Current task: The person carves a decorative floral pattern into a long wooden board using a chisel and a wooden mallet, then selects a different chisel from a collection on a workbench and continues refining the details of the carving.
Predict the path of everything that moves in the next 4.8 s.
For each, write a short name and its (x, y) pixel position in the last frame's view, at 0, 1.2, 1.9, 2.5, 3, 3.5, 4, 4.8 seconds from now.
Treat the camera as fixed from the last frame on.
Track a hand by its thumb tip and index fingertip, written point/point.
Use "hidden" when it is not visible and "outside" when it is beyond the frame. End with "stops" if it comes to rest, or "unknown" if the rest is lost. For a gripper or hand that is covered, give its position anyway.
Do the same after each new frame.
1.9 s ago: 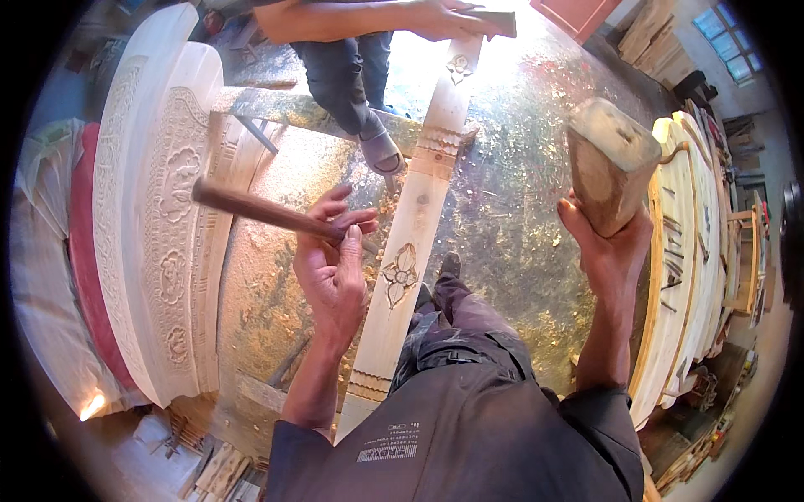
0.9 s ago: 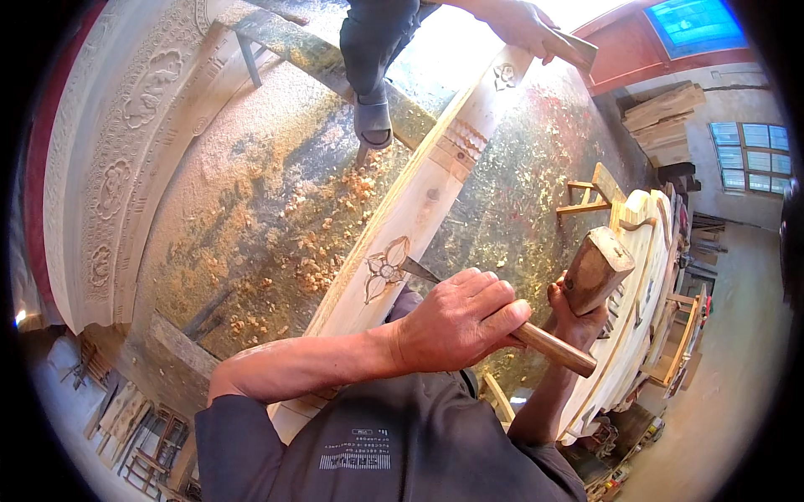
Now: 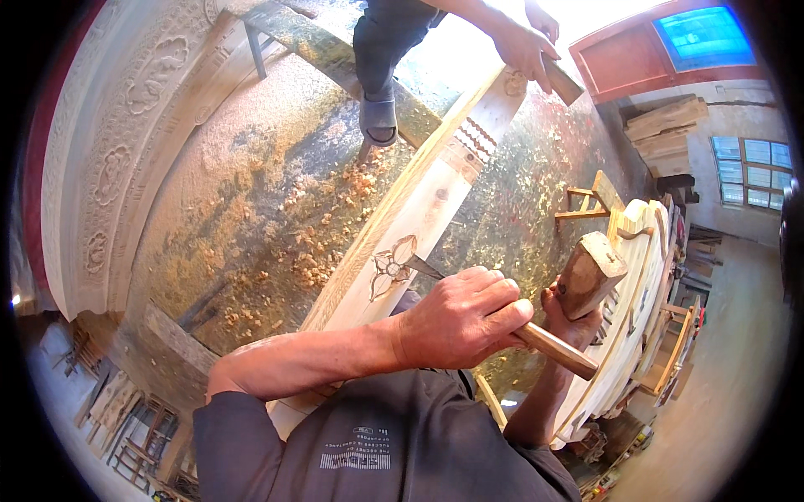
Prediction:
wooden mallet: (587, 280) (646, 347) (644, 308) (647, 341) (653, 330) (722, 301) (652, 286) (573, 288)
long chisel with brown wooden handle: (507, 321) (506, 306) (511, 295) (506, 322) (515, 306) (514, 256) (507, 326) (314, 215)
left hand: (521, 345)/(526, 313) (513, 327)/(505, 291) (512, 316)/(509, 286) (505, 329)/(510, 310) (514, 315)/(520, 292) (520, 273)/(511, 243) (507, 326)/(512, 312) (375, 252)/(370, 243)
right hand: (545, 292)/(560, 280) (678, 329)/(715, 304) (633, 315)/(688, 289) (604, 313)/(644, 295) (604, 304)/(658, 280) (673, 267)/(712, 239) (617, 271)/(656, 244) (532, 300)/(545, 291)

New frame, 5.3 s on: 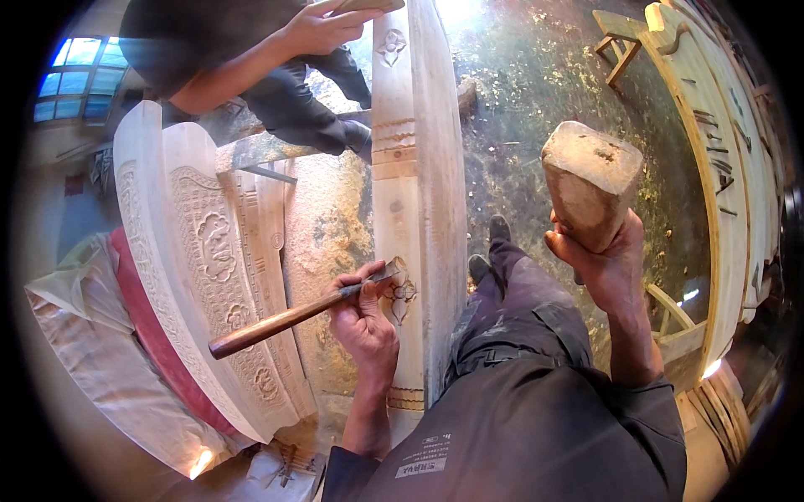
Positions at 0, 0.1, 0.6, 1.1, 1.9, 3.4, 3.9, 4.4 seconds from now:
wooden mallet: (590, 188) (589, 188) (573, 186) (457, 199) (320, 202) (504, 176) (465, 192) (429, 212)
long chisel with brown wooden handle: (308, 310) (307, 308) (307, 290) (305, 288) hidden (294, 298) (310, 294) (321, 310)
left hand: (364, 282)/(358, 278) (365, 280)/(361, 276) (373, 272)/(368, 268) (368, 272)/(362, 269) (371, 304)/(368, 272) (345, 284)/(340, 281) (381, 273)/(376, 266) (382, 278)/(375, 269)
right hand: (551, 234)/(560, 212) (549, 236)/(561, 206) (542, 236)/(552, 193) (472, 217)/(460, 144) (296, 219)/(261, 183) (504, 215)/(498, 167) (474, 214)/(460, 162) (454, 205)/(423, 151)

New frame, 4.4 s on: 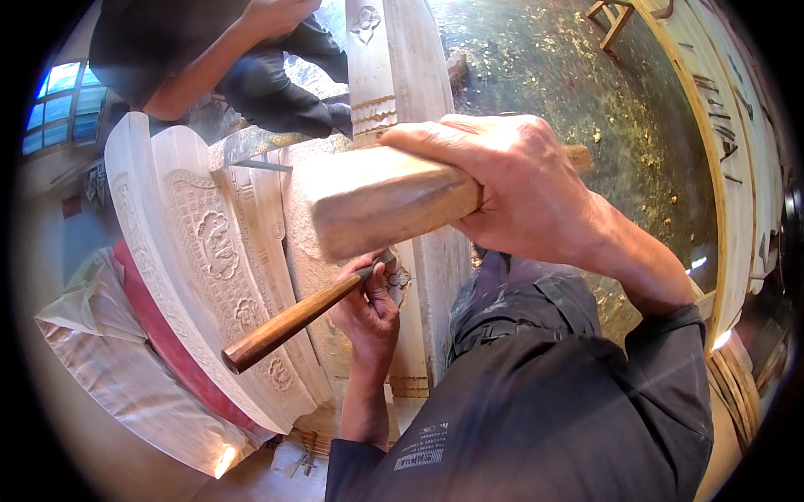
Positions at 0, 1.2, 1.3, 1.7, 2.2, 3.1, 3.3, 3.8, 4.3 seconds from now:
wooden mallet: (408, 198) (170, 472) (293, 432) (299, 294) outside (567, 231) (560, 229) (570, 224) (596, 242)
long chisel with brown wooden handle: (314, 306) hidden hidden hidden hidden (307, 325) (309, 329) (320, 339) (331, 340)
left hand: (374, 267)/(366, 259) (407, 281)/(365, 254) (406, 277)/(367, 250) (381, 286)/(351, 265) (396, 267)/(366, 253) (340, 322)/(338, 315) (342, 327)/(340, 320) (357, 335)/(355, 330) (376, 348)/(374, 342)
right hand: (437, 188)/(394, 133) (190, 315)/(184, 267) (263, 302)/(255, 265) (239, 327)/(227, 298) (276, 296)/(268, 290) (571, 256)/(572, 238) (568, 253)/(568, 235) (575, 248)/(575, 232) (597, 262)/(601, 250)

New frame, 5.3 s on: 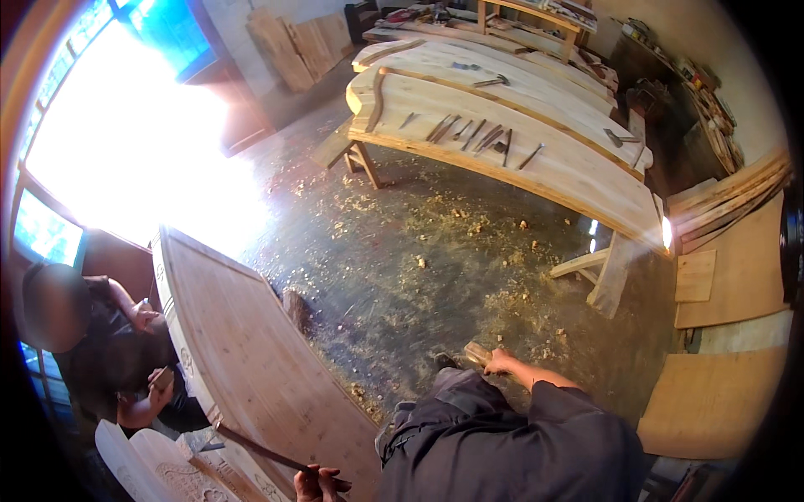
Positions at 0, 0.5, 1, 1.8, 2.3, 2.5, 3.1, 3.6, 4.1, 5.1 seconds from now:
wooden mallet: (480, 356) (524, 352) (547, 324) (557, 178) (547, 159) stops
long chisel with brown wooden handle: (279, 458) (415, 275) (387, 229) (440, 181) (477, 149) (495, 108) (521, 130) (518, 136) stops
left hand: (324, 471)/(319, 466) (397, 340)/(392, 334) (387, 281)/(383, 287) (431, 235)/(427, 238) (454, 197)/(454, 199) (468, 173)/(470, 172) (478, 206)/(473, 202) (466, 236)/(462, 232) (468, 241)/(463, 239) (473, 256)/(470, 251)
right hand: (482, 374)/(493, 365) (518, 366)/(526, 367) (545, 323)/(549, 334) (553, 180)/(565, 175) (528, 161)/(530, 153) (501, 165)/(495, 158) (516, 172)/(518, 179) (514, 174)/(520, 182) (516, 169)/(522, 173) (467, 152)/(473, 159)

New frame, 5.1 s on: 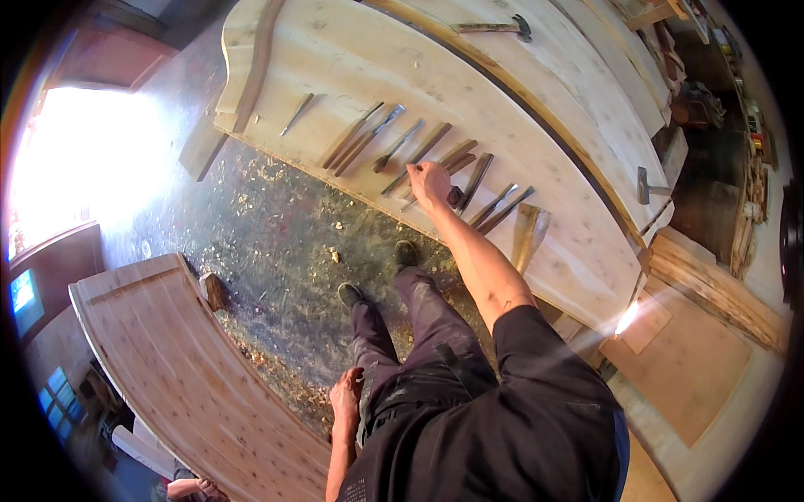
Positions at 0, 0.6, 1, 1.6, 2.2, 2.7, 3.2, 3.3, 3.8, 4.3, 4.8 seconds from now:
flat chisel with dark wooden handle: (417, 158) (433, 166) (499, 183) (488, 190) (456, 203) (268, 384) (220, 415) (211, 418) (212, 458) (237, 501) (234, 495)
left hand: (360, 380)/(360, 370) (359, 375)/(366, 369) (357, 377)/(361, 368) (367, 379)/(367, 371) (361, 367)/(354, 361) (274, 453)/(268, 455) (261, 498)/outside (256, 501)/outside (242, 484)/(232, 482) (242, 493)/(228, 489) (236, 492)/(223, 489)
right hand: (405, 168)/(413, 180) (424, 170)/(420, 180) (476, 185)/(474, 185) (476, 187)/(478, 190) (437, 208)/(436, 207) (261, 367)/(260, 358) (213, 395)/(214, 389) (204, 398)/(202, 395) (210, 447)/(199, 439) (247, 497)/(243, 491) (236, 493)/(231, 491)

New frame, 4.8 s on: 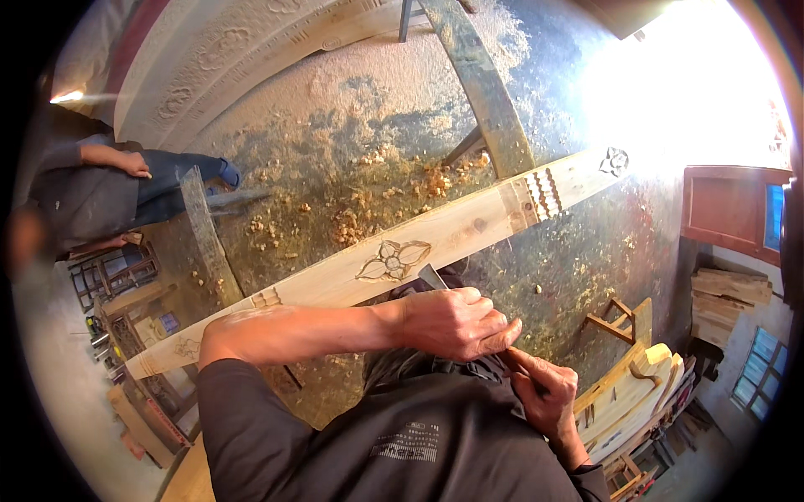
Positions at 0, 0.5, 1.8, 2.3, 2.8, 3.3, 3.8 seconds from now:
flat chisel with dark wooden handle: (484, 330) (497, 323) (514, 272) (511, 272) (512, 271) (514, 271) (521, 267)
left hand: (489, 338)/(518, 321) (498, 327)/(523, 314) (512, 268)/(506, 254) (510, 266)/(507, 254) (515, 256)/(501, 245) (531, 245)/(497, 265) (527, 240)/(496, 260)
right hand: (516, 374)/(510, 347) (536, 361)/(526, 334) (571, 277)/(550, 266) (568, 278)/(546, 266) (573, 278)/(547, 266) (574, 278)/(554, 269) (640, 282)/(587, 237)

